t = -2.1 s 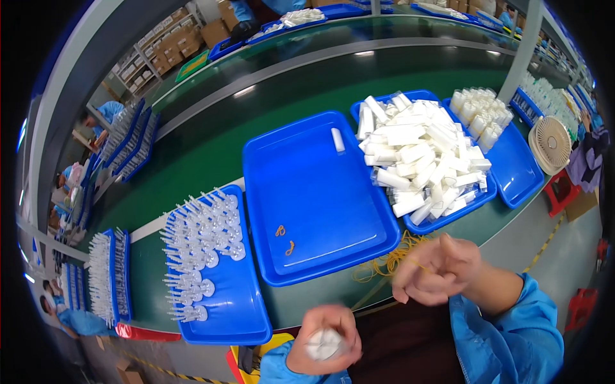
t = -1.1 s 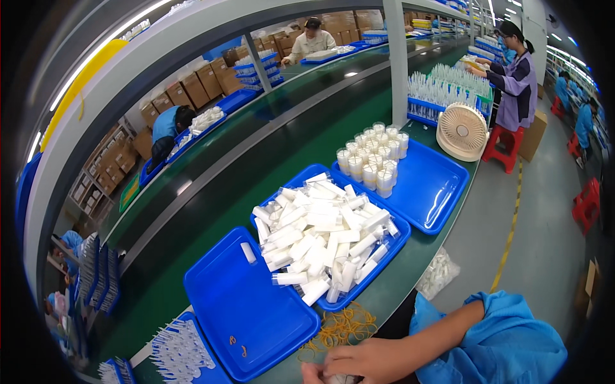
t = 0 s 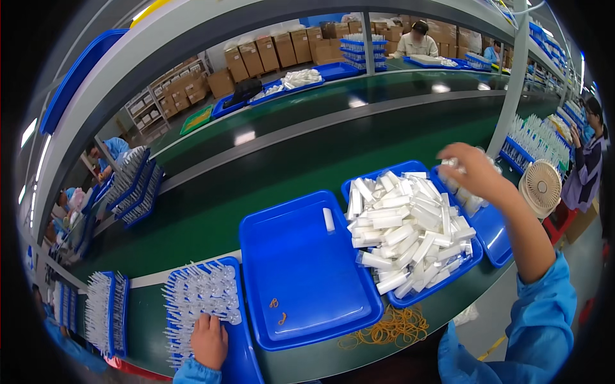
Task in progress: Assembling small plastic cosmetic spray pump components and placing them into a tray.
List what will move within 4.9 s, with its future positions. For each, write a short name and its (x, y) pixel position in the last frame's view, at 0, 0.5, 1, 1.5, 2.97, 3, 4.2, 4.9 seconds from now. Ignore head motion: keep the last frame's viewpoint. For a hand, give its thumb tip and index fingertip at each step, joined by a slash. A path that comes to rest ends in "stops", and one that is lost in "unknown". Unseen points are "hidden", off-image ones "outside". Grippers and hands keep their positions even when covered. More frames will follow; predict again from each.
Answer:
clear pronged plastic base: hidden hidden hidden outside (346, 381) (343, 381) (359, 369) (361, 378)
white plastic tube: (329, 220) (318, 234) (343, 345) (369, 333) (354, 358) (351, 357) (371, 350) (376, 364)
white plastic tube: hidden hidden hidden hidden hidden hidden (369, 318) (366, 363)
left hand: (222, 330)/(217, 321) (214, 337)/(212, 331) (210, 326)/(209, 323) outside outside/(341, 378) (345, 383)/(337, 375) (358, 372)/(361, 370) (356, 378)/(351, 375)
right hand: (443, 171)/(444, 160) (328, 231)/(322, 228) (363, 345)/(319, 338) (363, 336)/(366, 298) (366, 322)/(366, 296) (365, 300)/(367, 265) (369, 318)/(366, 310) (373, 362)/(365, 352)

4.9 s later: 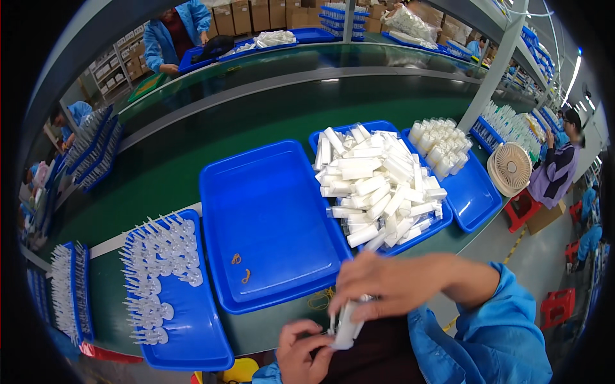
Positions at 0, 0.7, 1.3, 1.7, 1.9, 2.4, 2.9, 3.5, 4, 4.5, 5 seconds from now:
clear pronged plastic base: (339, 342) (324, 335) (333, 333) (338, 343) (325, 331) (310, 332) (322, 334) (331, 339) (353, 357) (361, 367) (332, 359)
white plastic tube: (354, 324) (333, 307) (346, 311) (356, 326) hidden hidden hidden hidden hidden hidden hidden
white plastic tube: (346, 322) (321, 305) (328, 309) hidden hidden hidden hidden hidden hidden hidden hidden
white plastic tube: hidden (325, 224) (337, 274) (345, 319) (325, 305) (312, 304) (328, 307) (341, 314) hidden hidden hidden
white plastic tube: hidden hidden hidden hidden hidden (329, 189) (311, 265) (328, 283) (356, 313) (368, 351) hidden
left hand: (334, 342)/(328, 338) (323, 338)/(320, 337) (329, 333)/(331, 334) (337, 340)/(325, 334) (325, 330)/(314, 328) (316, 334)/(307, 330) (328, 337)/(322, 332) (338, 341)/(330, 336) (359, 358)/(354, 356) (366, 383)/(333, 332) (352, 373)/(354, 350)
right hand: (354, 321)/(343, 310) (311, 220)/(304, 193) (331, 268)/(329, 264) (343, 322)/(338, 314) (339, 272)/(327, 249) (330, 186)/(326, 182) (294, 257)/(288, 257) (316, 281)/(320, 271) (346, 312)/(348, 303) (365, 353)/(365, 347) outside/(315, 358)

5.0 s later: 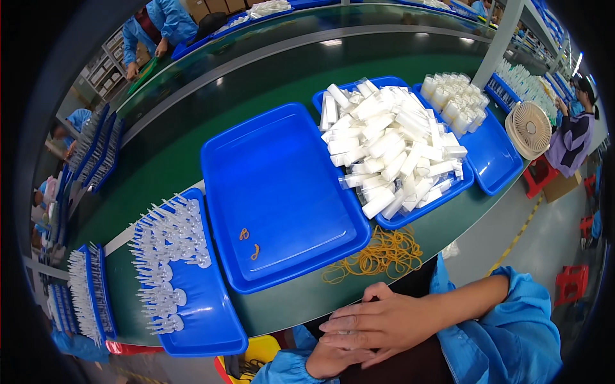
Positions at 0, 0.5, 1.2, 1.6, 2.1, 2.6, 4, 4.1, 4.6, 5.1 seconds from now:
clear pronged plastic base: (348, 338) (299, 337) (299, 323) (313, 355) (298, 319) (286, 336) (322, 295) (321, 294) (384, 253) (482, 107)
yellow rubber band: hidden hidden (334, 306) (359, 323) (348, 344) (337, 346) hidden hidden hidden hidden
left hand: (370, 352)/(372, 327) (330, 333)/(317, 327) (332, 323)/(318, 315) (350, 357)/(324, 315) (332, 329)/(275, 270) (326, 339)/(252, 279) (189, 322)/(176, 306) (187, 313)/(176, 297) (178, 293)/(168, 279) (172, 296)/(159, 294)
right hand: (366, 367)/(328, 341) (333, 279)/(332, 277) (343, 299)/(344, 296) (438, 274)/(401, 305) (401, 354)/(413, 368) (407, 339)/(381, 354) (316, 314)/(320, 304) (318, 311)/(320, 303) (393, 258)/(393, 248) (480, 103)/(486, 107)

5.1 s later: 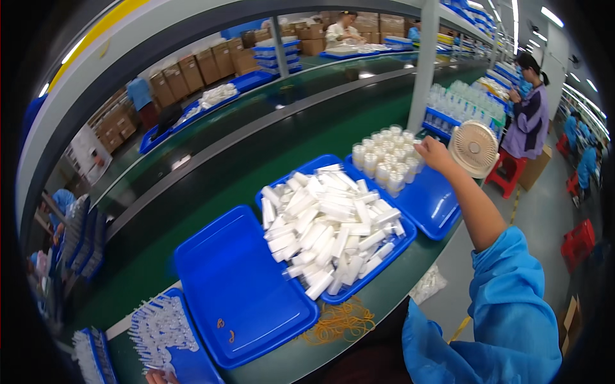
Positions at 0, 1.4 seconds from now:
left hand: (171, 374)/(161, 373) (300, 372)/(296, 366)
right hand: (415, 147)/(423, 147) (282, 303)/(272, 295)

